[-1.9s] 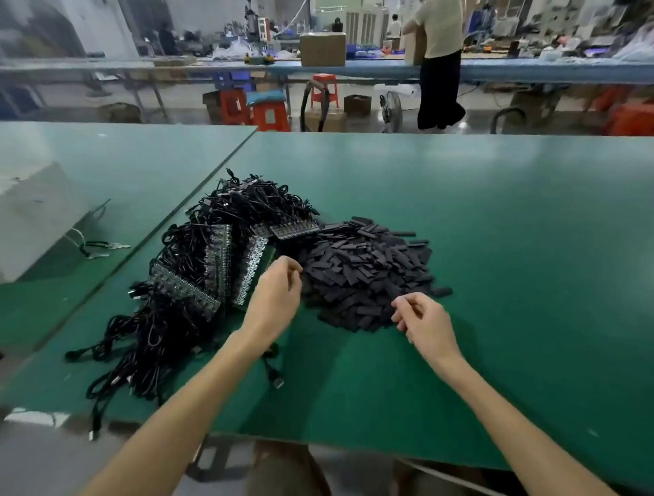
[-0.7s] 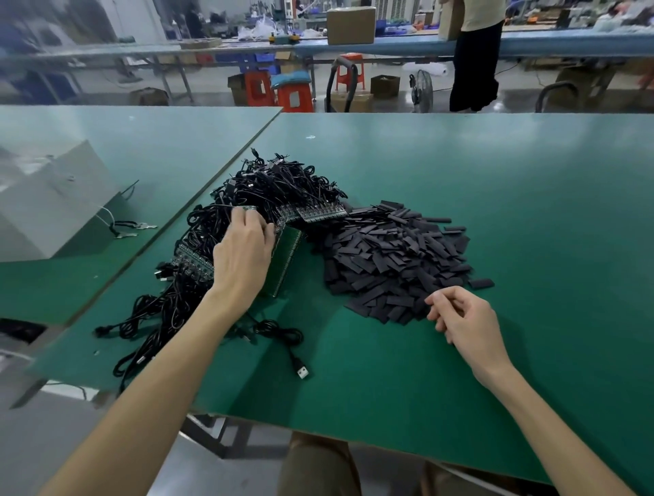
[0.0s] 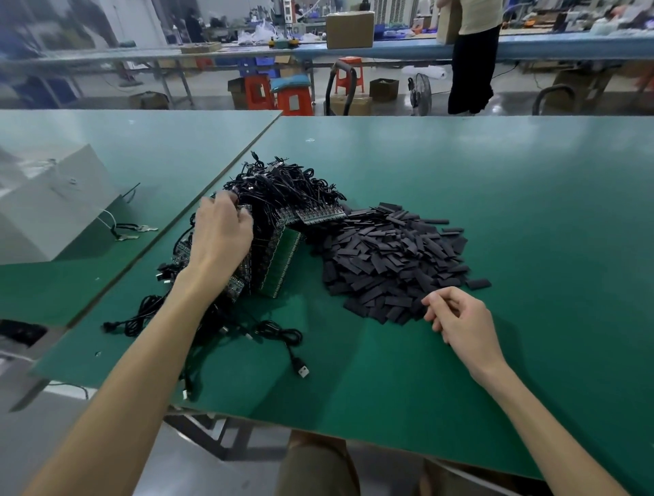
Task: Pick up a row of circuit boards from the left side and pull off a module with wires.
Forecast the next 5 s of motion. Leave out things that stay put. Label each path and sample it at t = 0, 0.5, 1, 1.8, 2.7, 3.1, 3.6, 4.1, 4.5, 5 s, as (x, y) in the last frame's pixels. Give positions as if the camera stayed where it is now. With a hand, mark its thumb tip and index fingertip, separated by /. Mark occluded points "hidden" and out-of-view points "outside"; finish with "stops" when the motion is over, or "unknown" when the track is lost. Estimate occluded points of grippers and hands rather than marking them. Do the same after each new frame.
row of circuit boards with black cables: (245, 251) (260, 253) (281, 250) (279, 208) (458, 269) (446, 283) (447, 292) (488, 297) (483, 297) (483, 302)
left hand: (241, 209)/(230, 197) (270, 247)/(272, 226) (286, 253)/(293, 216) (299, 194)/(289, 187) (430, 273)/(432, 271) (418, 278)/(402, 272) (414, 287)/(396, 284) (437, 283)/(436, 298) (435, 293)/(427, 301) (434, 301)/(425, 305)
right hand: (431, 296)/(424, 304) (432, 298)/(426, 307) (432, 298)/(425, 308) (429, 298)/(424, 308) (486, 284)/(460, 283) (450, 298)/(446, 286) (446, 295)/(454, 291) (449, 293)/(443, 294) (444, 299)/(446, 291) (442, 302)/(448, 299)

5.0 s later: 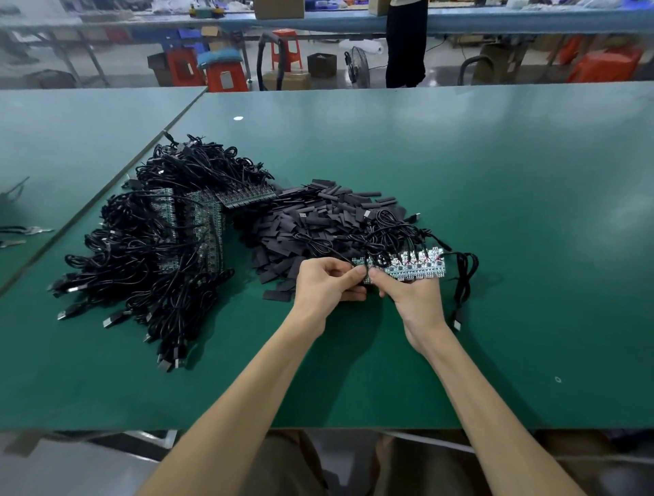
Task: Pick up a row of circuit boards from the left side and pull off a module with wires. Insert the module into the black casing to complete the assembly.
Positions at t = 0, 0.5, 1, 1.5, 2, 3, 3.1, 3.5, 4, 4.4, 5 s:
row of circuit boards with black cables: (404, 266) (402, 266) (405, 268) (461, 251) (459, 259) (449, 273) stops
single green circuit module with USB cable: hidden hidden hidden (343, 258) (337, 276) (340, 273) (342, 271) (344, 273) (339, 279) (320, 263) (329, 263)
flat black casing sleeve: hidden hidden hidden hidden hidden hidden hidden hidden hidden (351, 286) (367, 277)
left hand: (363, 271)/(356, 276) (358, 272)/(352, 278) (361, 272)/(354, 278) (349, 266)/(342, 276) (340, 264)/(339, 282) (331, 273)/(339, 271) (323, 269)/(328, 270) (331, 275)/(339, 256) (335, 280)/(334, 280) (313, 270)/(323, 284) (316, 267)/(329, 277)
right hand: (371, 271)/(377, 268) (369, 274)/(375, 268) (372, 274)/(375, 268) (435, 243)/(430, 254) (424, 253)/(406, 280) (350, 278)/(348, 270) (352, 276)/(351, 268) (354, 278)/(351, 268) (348, 283)/(346, 272) (339, 295)/(342, 274) (374, 268)/(367, 266)

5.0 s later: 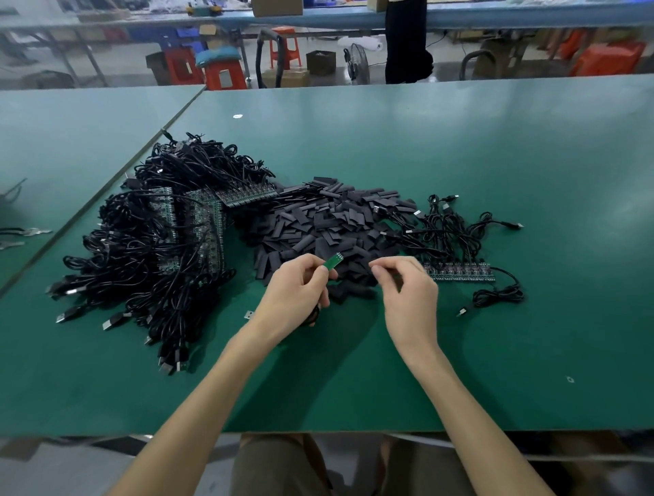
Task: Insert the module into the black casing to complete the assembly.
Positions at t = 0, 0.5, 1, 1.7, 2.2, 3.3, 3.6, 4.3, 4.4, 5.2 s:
single green circuit module with USB cable: (333, 262) (336, 268) (337, 272) (334, 283) (336, 276) (332, 268) (339, 274) (336, 279) (337, 279) (339, 284)
flat black casing sleeve: (372, 276) (363, 267) (358, 271) (349, 284) (357, 274) (360, 275) (354, 283) stops
left hand: (320, 266)/(333, 276) (328, 270)/(336, 284) (327, 274)/(334, 286) (327, 284)/(341, 293) (319, 280)/(334, 291) (316, 272)/(332, 282) (340, 279)/(341, 289) (329, 281)/(337, 284) (327, 281)/(337, 283) (323, 286)/(335, 276)
right hand: (378, 266)/(371, 265) (367, 273)/(369, 259) (363, 275)/(364, 264) (353, 290)/(353, 274) (366, 280)/(367, 266) (359, 280)/(362, 273) (350, 290)/(354, 275) (353, 286)/(353, 271) (354, 286)/(354, 270) (351, 290)/(350, 268)

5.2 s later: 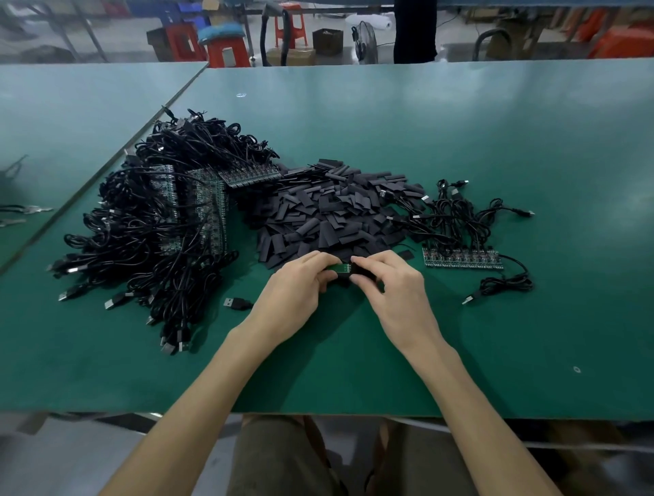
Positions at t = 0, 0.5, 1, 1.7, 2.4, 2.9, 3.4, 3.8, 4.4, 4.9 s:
single green circuit module with USB cable: (342, 269) (338, 274) (335, 274) (329, 281) stops
flat black casing sleeve: (361, 271) (356, 275) (353, 277) (345, 284) stops
left hand: (326, 270)/(338, 260) (333, 277)/(345, 264) (331, 271)/(334, 285) (322, 270)/(329, 288) (324, 271)/(330, 285) (326, 275)/(334, 285) (328, 278)/(335, 287) (330, 278)/(339, 291) (323, 278)/(333, 281) (327, 280)/(333, 282)
right hand: (354, 275)/(354, 253) (353, 281)/(349, 258) (350, 282)/(347, 267) (340, 290)/(339, 270) (341, 286)/(341, 269) (338, 291)/(342, 279) (339, 291)/(341, 275) (340, 292)/(342, 273) (337, 292)/(343, 280) (338, 292)/(343, 280)

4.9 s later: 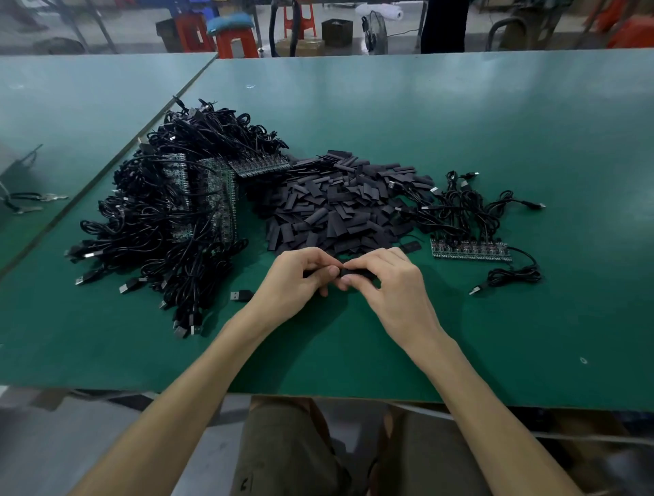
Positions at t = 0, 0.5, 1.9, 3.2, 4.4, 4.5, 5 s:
left hand: (335, 268)/(341, 270) (337, 279)/(345, 272) (338, 273)/(339, 268) (333, 272)/(333, 265) (347, 281)/(338, 271) stops
right hand: (345, 280)/(351, 268) (346, 276)/(348, 268) (347, 276)/(345, 270) (349, 275)/(353, 261) (355, 266)/(356, 247) (356, 265)/(356, 248) (353, 270)/(354, 255)

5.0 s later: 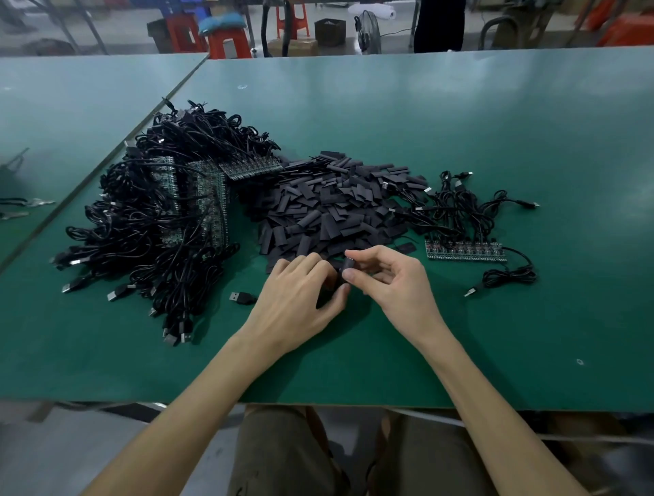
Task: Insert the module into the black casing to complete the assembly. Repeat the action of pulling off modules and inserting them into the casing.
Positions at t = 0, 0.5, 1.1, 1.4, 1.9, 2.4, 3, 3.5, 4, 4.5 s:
row of circuit boards with black cables: (465, 251) (465, 251) (465, 251) (465, 251) (465, 251) (465, 251) (472, 249) (459, 234) (462, 183) (446, 97)
single green circuit module with USB cable: (336, 280) (333, 278) (333, 279) (334, 278) (341, 273) (405, 265) (522, 270) (531, 264) (528, 247) (518, 230)
flat black casing sleeve: (345, 268) (339, 268) (338, 269) (339, 269) (348, 266) (419, 222) (512, 211) (519, 216) (520, 219) (513, 223)
left hand: (344, 285)/(327, 285) (336, 277)/(320, 289) (337, 277)/(322, 289) (342, 282)/(325, 289) (344, 281)/(329, 281) (417, 281)/(405, 260) (452, 258)/(451, 218) (422, 239)/(427, 235) (423, 170)/(423, 171) (386, 94)/(393, 101)
right hand: (346, 274)/(347, 259) (348, 273)/(341, 259) (347, 272)/(339, 262) (348, 272)/(345, 267) (358, 263)/(358, 256) (416, 256)/(405, 256) (530, 228)/(522, 226) (545, 235)/(538, 231) (541, 234)/(535, 244) (527, 227)/(529, 215)

